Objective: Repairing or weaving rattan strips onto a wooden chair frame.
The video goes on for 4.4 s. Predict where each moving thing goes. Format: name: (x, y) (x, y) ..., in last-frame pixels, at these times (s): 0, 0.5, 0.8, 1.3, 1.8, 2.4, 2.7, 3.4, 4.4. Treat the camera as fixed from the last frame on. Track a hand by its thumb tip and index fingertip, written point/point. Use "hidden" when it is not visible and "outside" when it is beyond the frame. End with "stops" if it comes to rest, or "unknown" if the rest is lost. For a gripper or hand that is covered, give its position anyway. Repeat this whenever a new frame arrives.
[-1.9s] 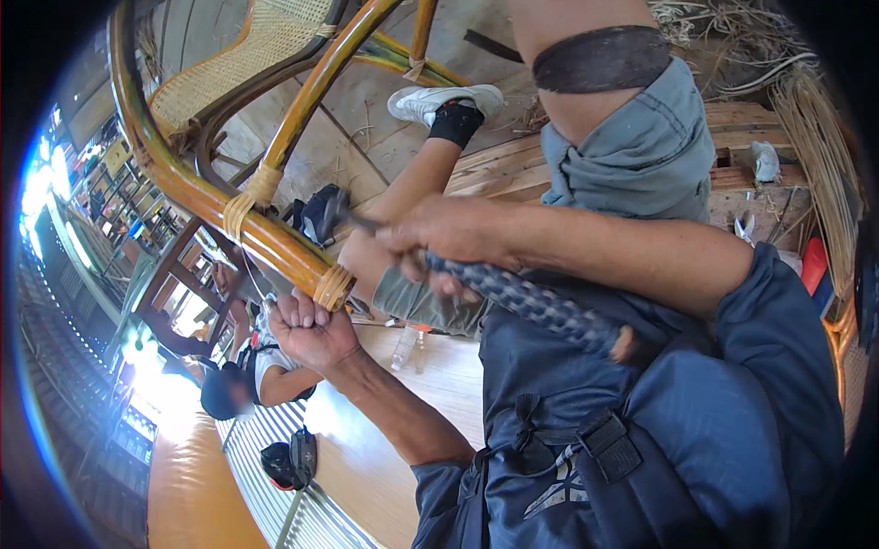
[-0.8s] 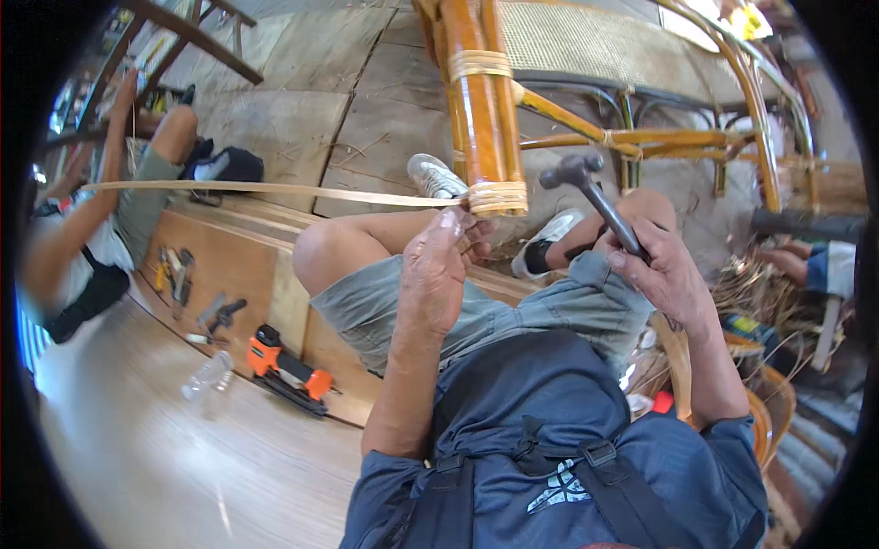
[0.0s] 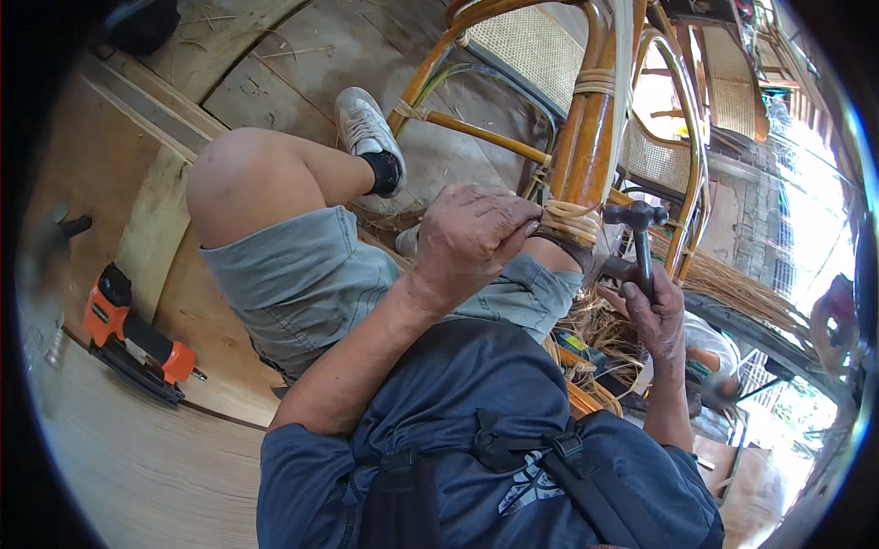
hammer with wrapped handle: (644, 268) (694, 230) (605, 147) (634, 200) (651, 217) (667, 217) (658, 211) (668, 202) (639, 266)
long rattan strip: (621, 96) (648, 94) (501, 89) (502, 91) (505, 101) (537, 95) (529, 88) (600, 86) (675, 179)
left hand: (530, 227)/(534, 211) (522, 225)/(518, 172) (525, 219)/(512, 193) (541, 225)/(537, 214) (542, 236)/(539, 219) (536, 229)/(541, 221) (548, 200)/(592, 228) (549, 202)/(597, 239) (515, 175)/(568, 204)
right hand: (625, 287)/(629, 272) (654, 245)/(664, 235) (554, 194)/(577, 175) (583, 197)/(585, 195) (592, 225)/(591, 220) (617, 229)/(613, 220) (611, 229)/(607, 220) (624, 209)/(616, 194) (610, 268)/(609, 259)

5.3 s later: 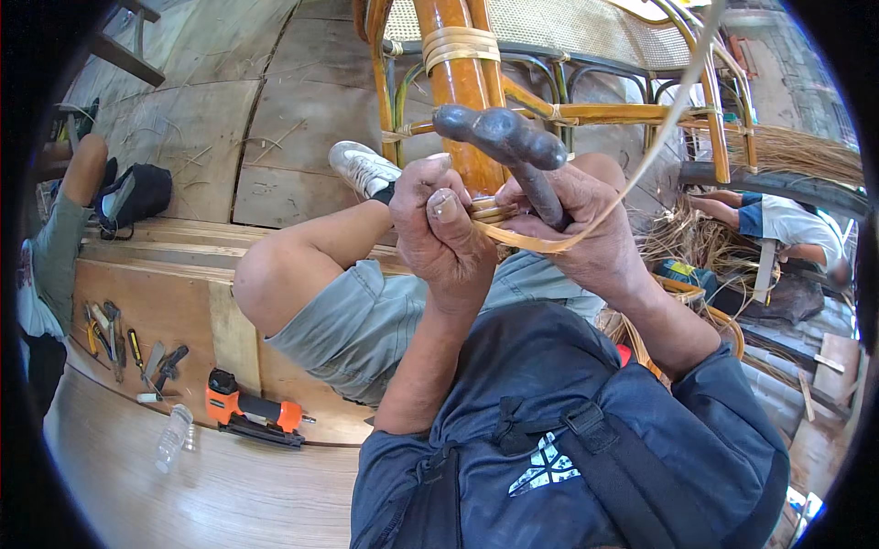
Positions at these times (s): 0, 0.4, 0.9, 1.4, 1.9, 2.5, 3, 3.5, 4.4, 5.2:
hammer with wrapped handle: (540, 192) (585, 170) (562, 122) (583, 223) (600, 220) (625, 197) (612, 185) (620, 190) hidden hidden
long rattan strip: (662, 135) (583, 121) (549, 108) (392, 195) (420, 336) (614, 382) (592, 365) (661, 354) (437, 442) (519, 390)
left hand: (449, 196)/(431, 160) (364, 212)/(355, 178) (487, 256)/(434, 209) (332, 111)/(353, 110) (411, 219)/(392, 211) (459, 249)/(403, 234) (420, 248)/(362, 229) (437, 234)/(385, 225) (450, 224)/(417, 207) (458, 216)/(420, 211)
right hand: (508, 235)/(501, 194) (529, 190)/(540, 168) (523, 152)/(553, 110) (586, 172)/(578, 189) (611, 183)/(594, 188) (632, 190)/(615, 185) (616, 183)/(598, 180) (623, 180)/(603, 177) (597, 332)/(597, 326) (486, 243)/(481, 215)

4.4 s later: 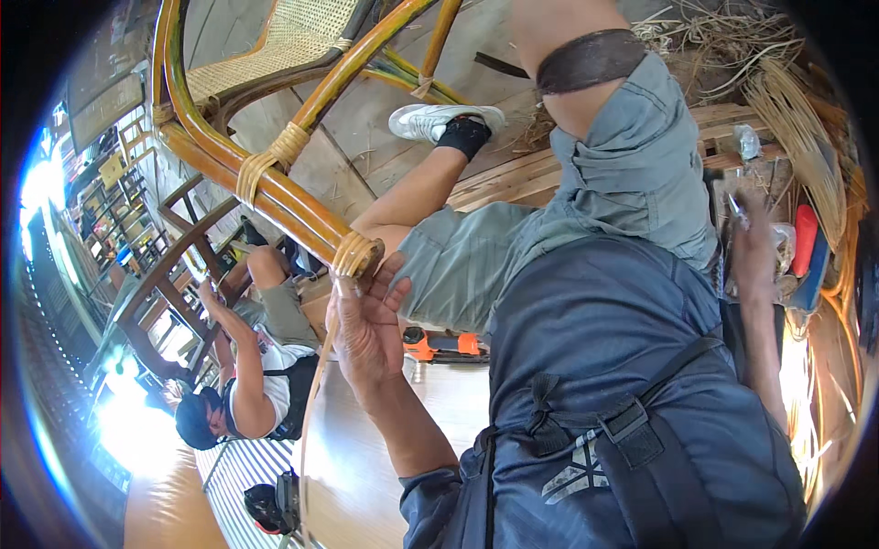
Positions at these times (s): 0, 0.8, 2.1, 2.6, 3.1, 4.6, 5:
long rattan strip: (309, 412) (331, 401) (318, 402) (321, 411) (283, 441) (277, 356) (278, 377)
left hand: (340, 285)/(356, 251) (345, 273)/(357, 254) (336, 280)/(352, 260) (337, 279)/(350, 258) (353, 284)/(343, 261) (335, 264)/(344, 259) (337, 267)/(347, 255)
right hand: (738, 212)/(742, 199) (395, 256)/(377, 240) (395, 251)/(384, 246) (395, 204)/(383, 198) (397, 232)/(374, 223) (402, 235)/(372, 204) (394, 230)/(370, 213)

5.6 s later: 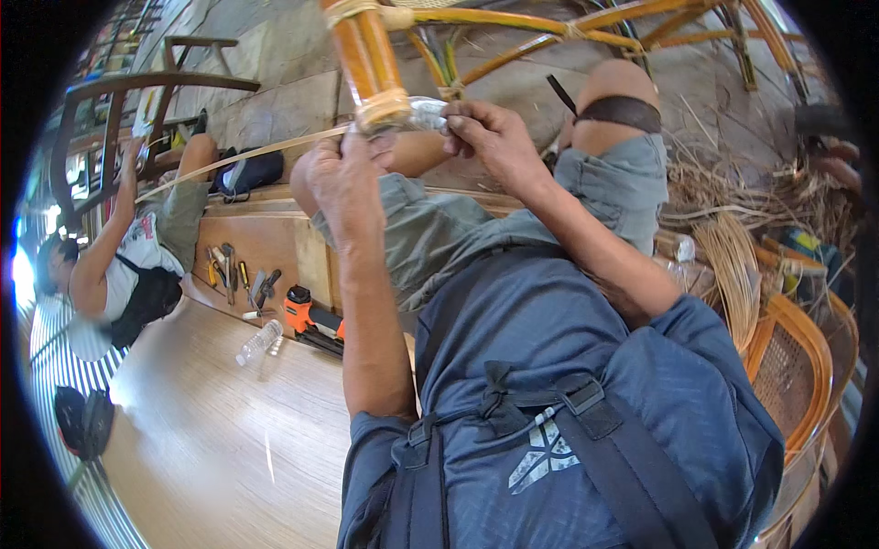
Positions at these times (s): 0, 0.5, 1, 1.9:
long rattan strip: (240, 156) (222, 157) (265, 135) (340, 109)
left hand: (356, 128)/(362, 131) (343, 124)/(342, 121) (352, 133)/(354, 122) (397, 137)/(361, 114)
right hand: (453, 121)/(441, 118) (450, 122)/(437, 122) (466, 115)/(453, 114) (409, 118)/(396, 88)

